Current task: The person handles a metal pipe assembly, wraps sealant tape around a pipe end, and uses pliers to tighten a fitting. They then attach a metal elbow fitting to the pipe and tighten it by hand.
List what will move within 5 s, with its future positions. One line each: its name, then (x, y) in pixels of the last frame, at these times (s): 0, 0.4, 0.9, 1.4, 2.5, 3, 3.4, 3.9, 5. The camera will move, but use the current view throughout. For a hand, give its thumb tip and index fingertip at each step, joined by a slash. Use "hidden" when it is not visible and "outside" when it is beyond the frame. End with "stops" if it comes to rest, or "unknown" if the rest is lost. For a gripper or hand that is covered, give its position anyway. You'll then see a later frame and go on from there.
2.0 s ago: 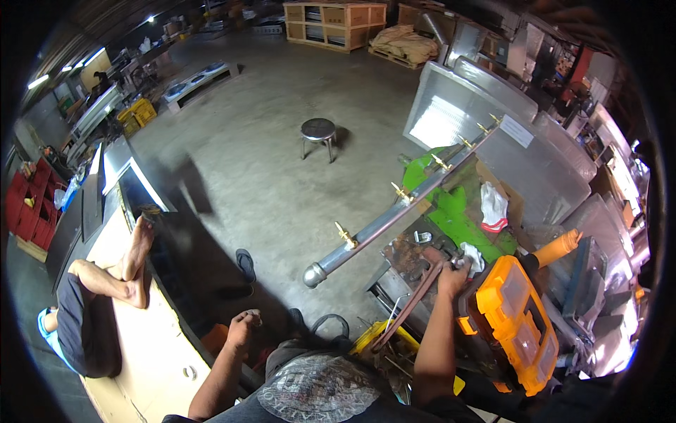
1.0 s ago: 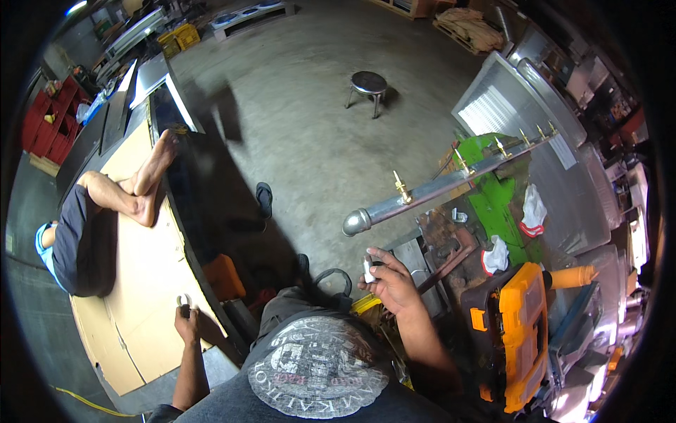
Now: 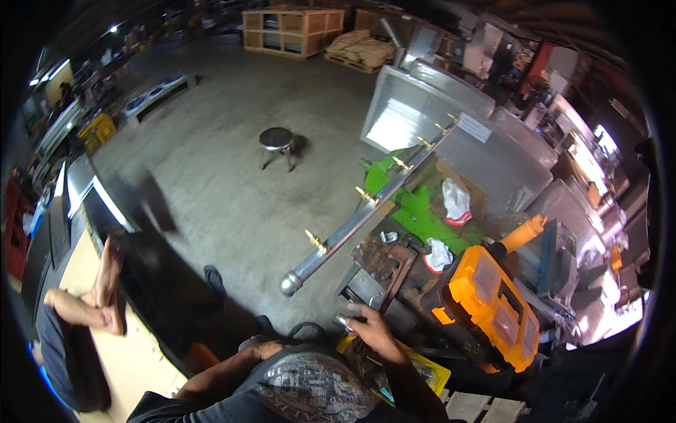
short metal pipe nipple with white taped threads: (344, 321) hidden hidden hidden (327, 152) (323, 145) (328, 152) (326, 156) hidden
crumpled sealant tube: (389, 237) hidden hidden hidden (312, 149) (307, 139) (313, 145) (312, 147) (457, 210)
left hand: (292, 355)/(293, 354) (264, 328)/(267, 329) (258, 264)/(271, 253) (288, 222)/(294, 225) (321, 158)/(320, 163) (316, 149)/(315, 151) (318, 156)/(317, 156) (316, 159)/(316, 160) (455, 204)/(453, 210)
right hand: (346, 321)/(347, 307) (322, 316)/(329, 308) (276, 270)/(288, 268) (372, 251)/(382, 255) (317, 164)/(331, 170) (313, 154)/(334, 161) (308, 166)/(328, 167) (300, 162)/(319, 156) (284, 308)/(304, 304)

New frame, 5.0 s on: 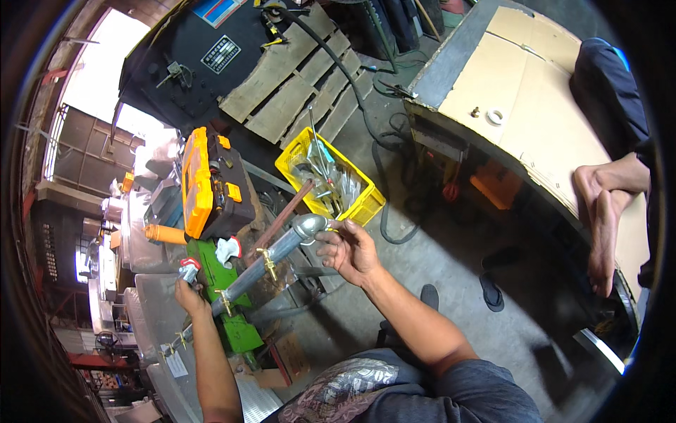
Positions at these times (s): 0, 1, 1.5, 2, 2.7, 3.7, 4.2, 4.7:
short metal pipe nipple with white taped threads: hidden hidden hidden hidden (205, 281) (257, 340) (258, 344) (264, 334)
crumpled sealant tube: (188, 274) (188, 277) (180, 293) (191, 287) (198, 267) (260, 349) (260, 357) (269, 347)
left hand: (181, 273)/(186, 271) (179, 278)/(185, 276) (171, 290)/(174, 293) (178, 290)/(181, 292) (194, 271)/(197, 267) (261, 338)/(263, 339) (262, 345)/(267, 343) (268, 336)/(273, 336)
right hand: (349, 221)/(327, 224) (344, 233)/(308, 237) (314, 247)/(310, 238) (350, 251)/(320, 257) (358, 288)/(346, 281) (262, 330)/(258, 322) (266, 342)/(253, 327) (278, 337)/(261, 324)

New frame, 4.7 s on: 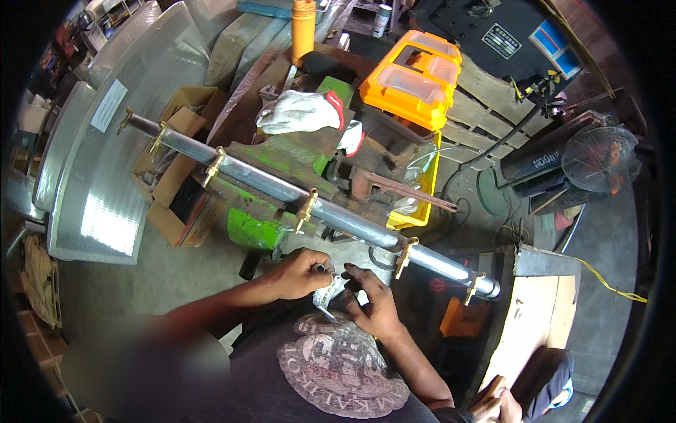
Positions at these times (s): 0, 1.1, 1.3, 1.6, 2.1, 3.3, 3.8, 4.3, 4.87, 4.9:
short metal pipe nipple with white taped threads: (320, 269) (327, 224) (363, 291) (430, 344) (457, 360) (451, 350) (438, 323) (458, 346) (475, 369) (475, 369)
crumpled sealant tube: (326, 296) (353, 218) stops
left hand: (330, 280)/(327, 280) (335, 229)/(334, 211) (362, 306)/(365, 262) (424, 359)/(433, 311) (450, 371)/(466, 333) (449, 362)/(453, 344) (437, 328)/(437, 320) (449, 352)/(460, 342) (466, 374)/(478, 360) (467, 375)/(479, 359)
right hand: (348, 297)/(346, 270) (396, 327)/(392, 302) (406, 345)/(400, 319) (453, 376)/(452, 334) (467, 397)/(480, 352) (455, 396)/(467, 346) (453, 394)/(455, 337) (448, 366)/(487, 341) (458, 381)/(483, 344) (460, 383)/(485, 345)

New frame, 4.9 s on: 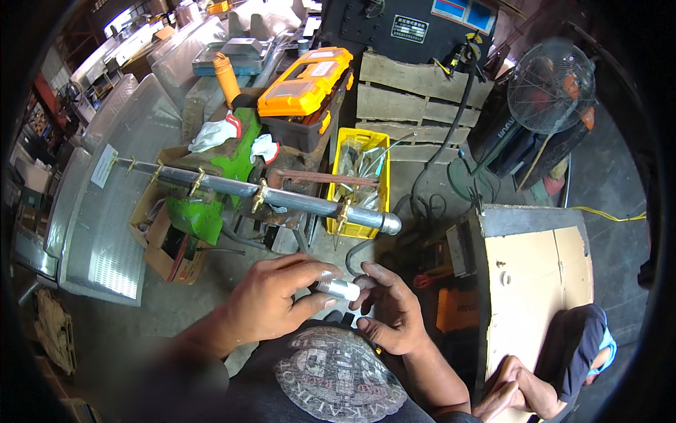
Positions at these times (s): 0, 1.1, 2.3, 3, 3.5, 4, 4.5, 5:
short metal pipe nipple with white taped threads: (339, 289) (336, 302) (330, 280) (327, 265) (340, 277) (346, 276) (350, 275) (345, 279)
left hand: (330, 298)/(336, 272) (328, 297)/(326, 288) (323, 288)/(315, 270) (329, 261)/(319, 259) (324, 263)/(334, 267) (324, 267)/(338, 268) (344, 286)/(341, 266) (346, 287)/(338, 273)
right hand: (355, 325)/(362, 267) (343, 318)/(341, 285) (361, 315)/(366, 266) (347, 303)/(351, 260) (363, 305)/(367, 262) (354, 295)/(355, 277) (348, 299)/(354, 270) (348, 297)/(356, 278)

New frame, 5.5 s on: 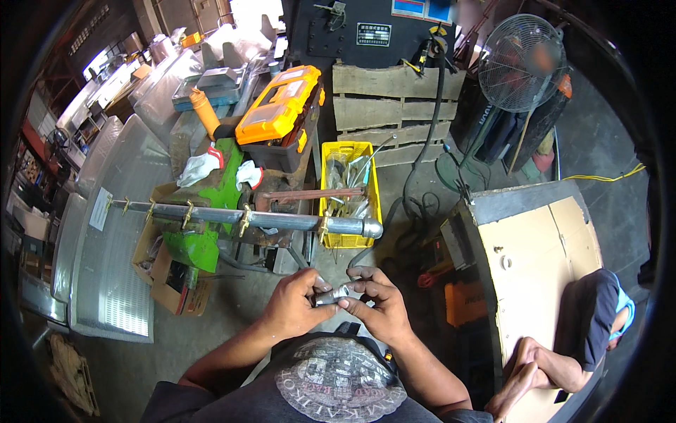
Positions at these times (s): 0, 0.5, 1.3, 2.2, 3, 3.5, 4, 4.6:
short metal pipe nipple with white taped threads: (332, 296) (364, 242) (363, 244) (359, 238) (359, 239) (363, 243) hidden hidden
left hand: (336, 307)/(323, 289) (368, 253)/(371, 240) (366, 241)/(371, 235) (370, 243)/(367, 232) (367, 248)/(360, 239) (370, 249)/(367, 238) (371, 263)/(372, 251) (367, 266)/(354, 262)
right hand: (341, 305)/(344, 289) (394, 302)/(401, 291) (418, 330)/(425, 320) (410, 341)/(418, 331) (407, 338)/(414, 330) (402, 338)/(411, 332) (423, 268)/(426, 266) (476, 201)/(479, 198)

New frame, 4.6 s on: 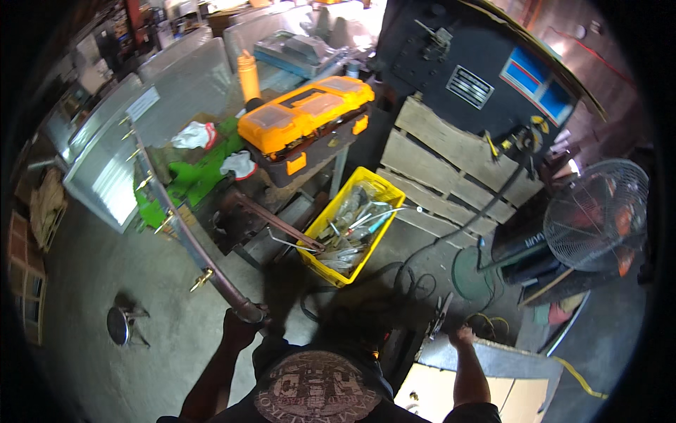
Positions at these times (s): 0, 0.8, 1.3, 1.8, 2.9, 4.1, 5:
short metal pipe nipple with white taped threads: hidden hidden hidden hidden (277, 321) (265, 310) (265, 310)
black toolbox with orange lid: (306, 124) (306, 124) (315, 120) (299, 118) (296, 133) stops
locking pliers: hidden hidden hidden (311, 120) (316, 335) (304, 317) (310, 319)
left hand: (269, 323)/(261, 311) (278, 326)/(268, 317) (282, 323)/(274, 314) (279, 332)/(272, 330) (300, 347)/(305, 341) (282, 329)/(284, 322) (286, 334)/(274, 323)
right hand: (450, 327)/(457, 324) (433, 297)/(437, 288) (326, 138)/(335, 130) (326, 90)/(328, 89) (368, 339)/(345, 327) (313, 364)/(307, 351) (319, 362)/(284, 360)

